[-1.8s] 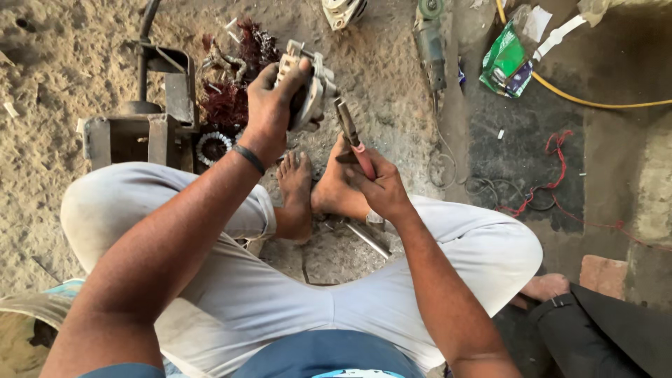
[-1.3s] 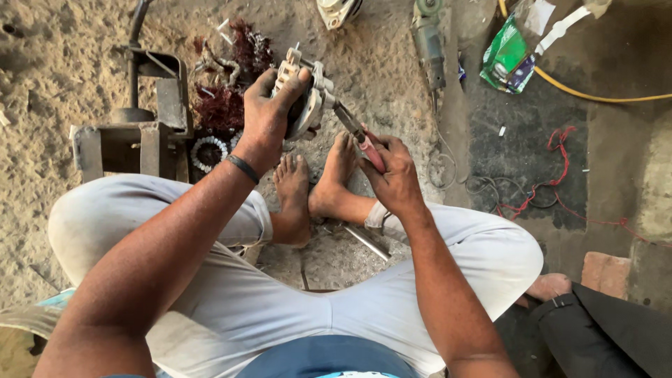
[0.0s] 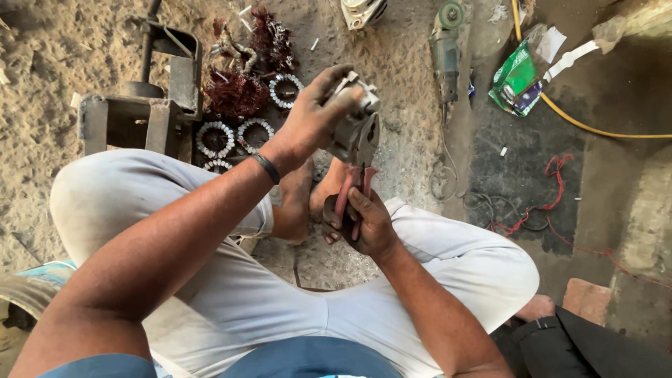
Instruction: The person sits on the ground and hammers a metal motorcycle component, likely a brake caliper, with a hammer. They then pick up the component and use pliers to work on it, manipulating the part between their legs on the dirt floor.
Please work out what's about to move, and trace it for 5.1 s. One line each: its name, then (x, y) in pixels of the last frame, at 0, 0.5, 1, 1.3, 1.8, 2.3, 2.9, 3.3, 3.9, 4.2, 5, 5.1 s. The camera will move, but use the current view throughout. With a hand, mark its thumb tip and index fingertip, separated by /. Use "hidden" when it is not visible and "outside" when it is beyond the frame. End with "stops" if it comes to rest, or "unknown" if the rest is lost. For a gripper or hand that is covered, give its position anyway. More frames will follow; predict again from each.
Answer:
silver metal brake caliper: (352, 113) (325, 90) (378, 121) (323, 78) (320, 77) (348, 105) (348, 116) (350, 136) (343, 116) (350, 118) (359, 125) (351, 143)
red-handled pliers: (359, 173) (352, 156) (343, 157) (332, 149) (340, 160) (384, 156) (366, 158) (364, 181) (368, 165) (366, 157) (373, 182) (374, 184)
left hand: (349, 89)/(350, 73) (347, 90)/(316, 50) (358, 84)/(382, 95) (346, 69)/(312, 55) (348, 73)/(289, 22) (357, 113)/(349, 65) (358, 126)/(345, 80) (350, 130)/(383, 104) (343, 117)/(356, 99) (353, 132)/(350, 79) (370, 135)/(370, 85) (361, 123)/(381, 104)
right hand: (357, 187)/(353, 209) (346, 177)/(339, 199) (353, 174)/(328, 210) (330, 162)/(318, 191) (327, 182)/(319, 195) (365, 177)/(360, 181) (351, 180)/(356, 173) (371, 210)/(360, 228) (371, 194)/(355, 196) (345, 183)/(340, 178) (375, 217)/(347, 202) (379, 224)/(350, 192)

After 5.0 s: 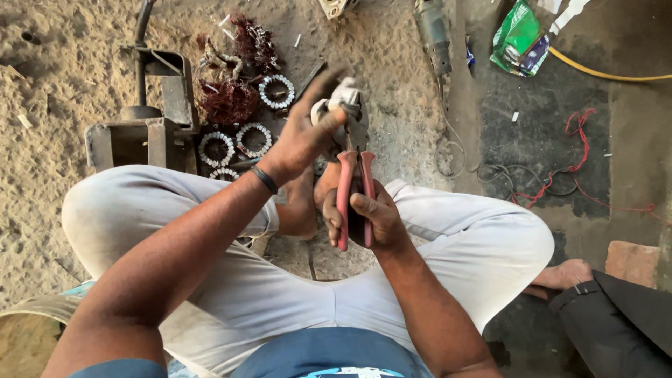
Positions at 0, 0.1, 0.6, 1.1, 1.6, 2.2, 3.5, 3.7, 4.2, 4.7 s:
silver metal brake caliper: (336, 110) (331, 129) (336, 169) (341, 133) (326, 119) (309, 113) (282, 88) (285, 86) (297, 102) (305, 110)
red-handled pliers: (356, 164) (356, 166) (324, 226) (396, 152) (390, 140) (354, 149) (325, 173) (379, 167) (475, 162) (353, 170)
left hand: (345, 118)/(343, 69) (334, 108)/(359, 86) (294, 116)/(335, 132) (308, 80)/(371, 89) (304, 78)/(338, 82) (296, 63)/(305, 79) (238, 42)/(258, 48) (239, 35)/(258, 47) (267, 52)/(278, 65) (276, 60)/(281, 75)
right hand: (361, 198)/(334, 188) (365, 205)/(335, 178) (346, 234)/(314, 211) (390, 194)/(368, 195) (376, 176)/(361, 173) (356, 188)/(347, 165) (331, 190)/(338, 168) (343, 182)/(355, 169) (368, 162)/(382, 154) (333, 180)/(354, 150)

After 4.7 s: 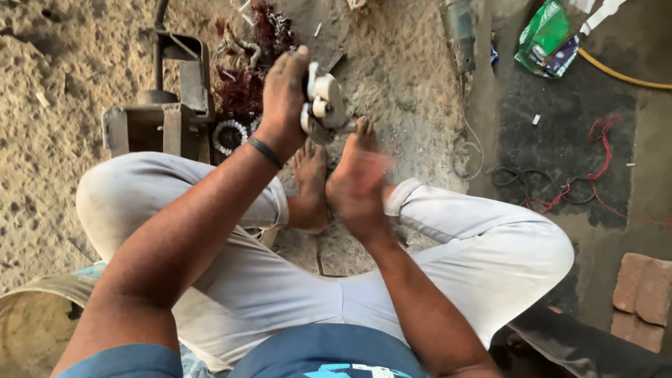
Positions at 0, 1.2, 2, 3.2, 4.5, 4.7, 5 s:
silver metal brake caliper: (324, 103) (338, 107) (370, 127) (354, 105) (365, 89) (362, 92) (339, 97)
red-handled pliers: (370, 168) (400, 129) (409, 135) (405, 135) (372, 143) (376, 144) (367, 133)
left hand: (299, 50)/(302, 65) (308, 64)/(328, 89) (372, 111)/(372, 103) (331, 80)/(342, 93) (361, 110)/(349, 84) (337, 81)/(351, 79) (299, 62)/(338, 73)
right hand: (348, 177)/(372, 148) (365, 162)/(363, 153) (382, 157)/(365, 148) (370, 162)/(362, 145) (347, 167)/(362, 139) (352, 167)/(367, 135) (352, 169)/(370, 129)

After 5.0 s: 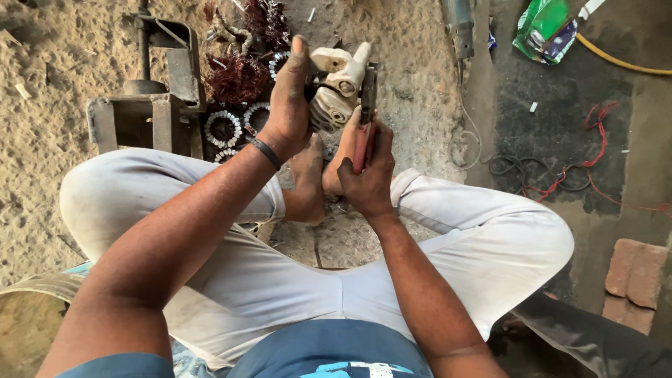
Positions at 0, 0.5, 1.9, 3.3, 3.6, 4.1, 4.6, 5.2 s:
silver metal brake caliper: (336, 84) (339, 85) (330, 101) (344, 137) (342, 156) (342, 169) (346, 209) (360, 322)
red-handled pliers: (365, 122) (368, 120) (361, 126) (409, 162) (376, 218) (363, 218) (347, 263) (393, 327)
left hand: (294, 47)/(335, 59) (292, 50)/(330, 64) (284, 61)/(316, 79) (316, 74)/(375, 108) (321, 88)/(360, 131) (341, 101)/(382, 147) (369, 158)/(356, 122) (312, 165)/(314, 139)
right hand: (350, 160)/(369, 118) (351, 156)/(369, 113) (341, 146)/(362, 138) (394, 195)/(390, 170) (377, 262)/(342, 234) (362, 263)/(339, 238) (338, 314)/(328, 287) (383, 340)/(359, 317)

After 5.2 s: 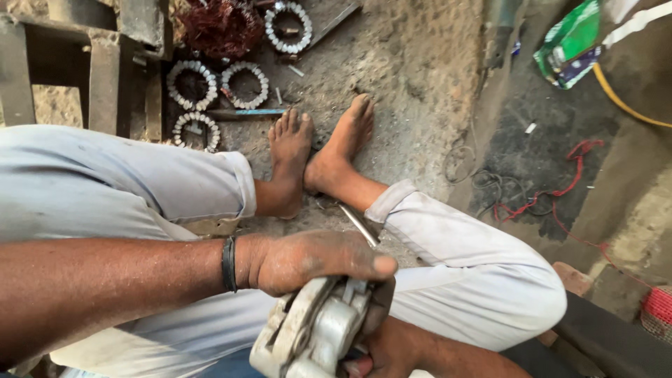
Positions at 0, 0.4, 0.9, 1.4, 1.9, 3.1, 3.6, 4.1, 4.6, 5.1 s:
silver metal brake caliper: (318, 328) (329, 305) (363, 172) (357, 133) (351, 101) (439, 3) (320, 49) (391, 39) (451, 12) outside
red-handled pliers: (359, 365) (361, 359) (380, 232) (380, 194) (388, 168) (443, 189) (433, 171) (431, 187) (462, 172) (444, 142)
left hand: (296, 145)/(304, 115) (320, 176)/(327, 140) (354, 87)/(380, 144) (356, 70)/(369, 111) (360, 56)/(335, 60) outside outside outside outside outside
right hand: (347, 377)/(325, 347) (351, 368)/(330, 335) (363, 289)/(342, 265) (364, 235)/(349, 201) (374, 194)/(368, 189) (419, 204)/(418, 187) (408, 193)/(406, 168) (425, 186)/(425, 170) (431, 183)/(449, 159) (417, 157)/(424, 158)

